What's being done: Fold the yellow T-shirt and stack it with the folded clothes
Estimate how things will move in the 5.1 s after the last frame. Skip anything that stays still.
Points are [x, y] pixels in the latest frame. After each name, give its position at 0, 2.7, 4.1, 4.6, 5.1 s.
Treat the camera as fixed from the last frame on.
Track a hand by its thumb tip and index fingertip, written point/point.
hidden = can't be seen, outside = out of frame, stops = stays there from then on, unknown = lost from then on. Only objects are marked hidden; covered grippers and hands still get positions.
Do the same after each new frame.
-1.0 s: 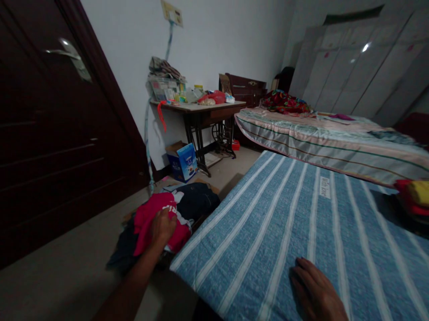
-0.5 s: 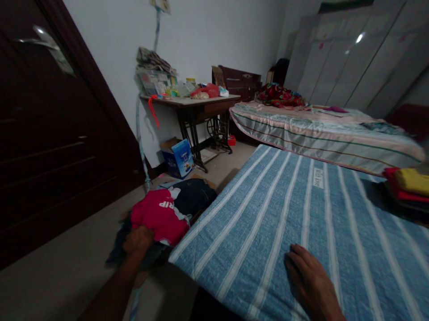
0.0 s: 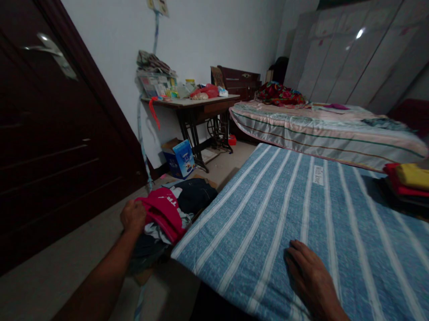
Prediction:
magenta T-shirt: [162, 212] [352, 257] [315, 256] [344, 221] [299, 208]
left hand: [149, 198]/[144, 199] [297, 181]/[300, 178] [267, 199]/[266, 197] [275, 103]/[272, 100] [287, 152]/[285, 147]

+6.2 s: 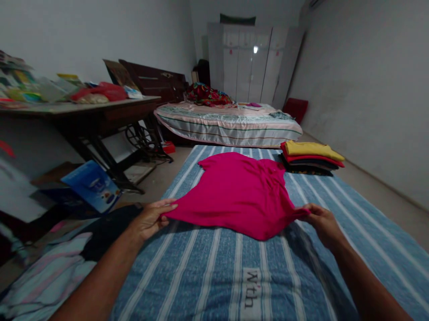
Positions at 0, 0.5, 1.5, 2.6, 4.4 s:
left hand: [181, 210]/[179, 203] [182, 223]/[178, 223] [184, 225]/[180, 227] [186, 226]/[182, 227] unknown
right hand: [299, 215]/[302, 215] [317, 231]/[321, 229] outside/[242, 304] [257, 307]/[252, 309] [304, 231]/[292, 228]

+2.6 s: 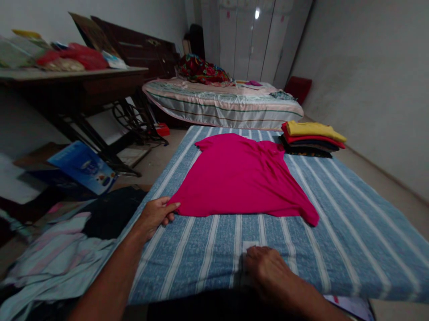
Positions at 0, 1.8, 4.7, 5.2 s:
magenta T-shirt: [238, 177] [235, 176] [235, 189] [231, 187]
right hand: [253, 272]/[249, 274] [299, 208]/[287, 206] [285, 235]/[285, 242] [290, 233]/[288, 239]

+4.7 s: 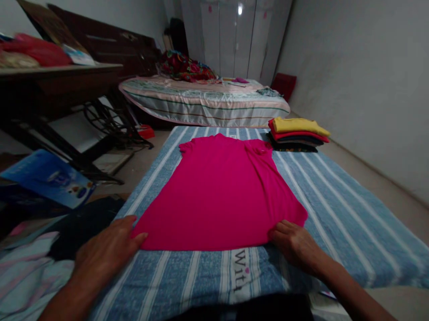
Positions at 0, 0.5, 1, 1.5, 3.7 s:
magenta T-shirt: [221, 194] [217, 191] [214, 191] [218, 195] [214, 171]
left hand: [150, 234]/[140, 228] [245, 234]/[247, 214] [245, 234]/[246, 213] [244, 236]/[246, 214] [242, 157]/[242, 154]
right hand: [275, 238]/[276, 245] [280, 236]/[279, 241] [298, 211]/[298, 211] [307, 214]/[310, 222] [261, 137]/[262, 138]

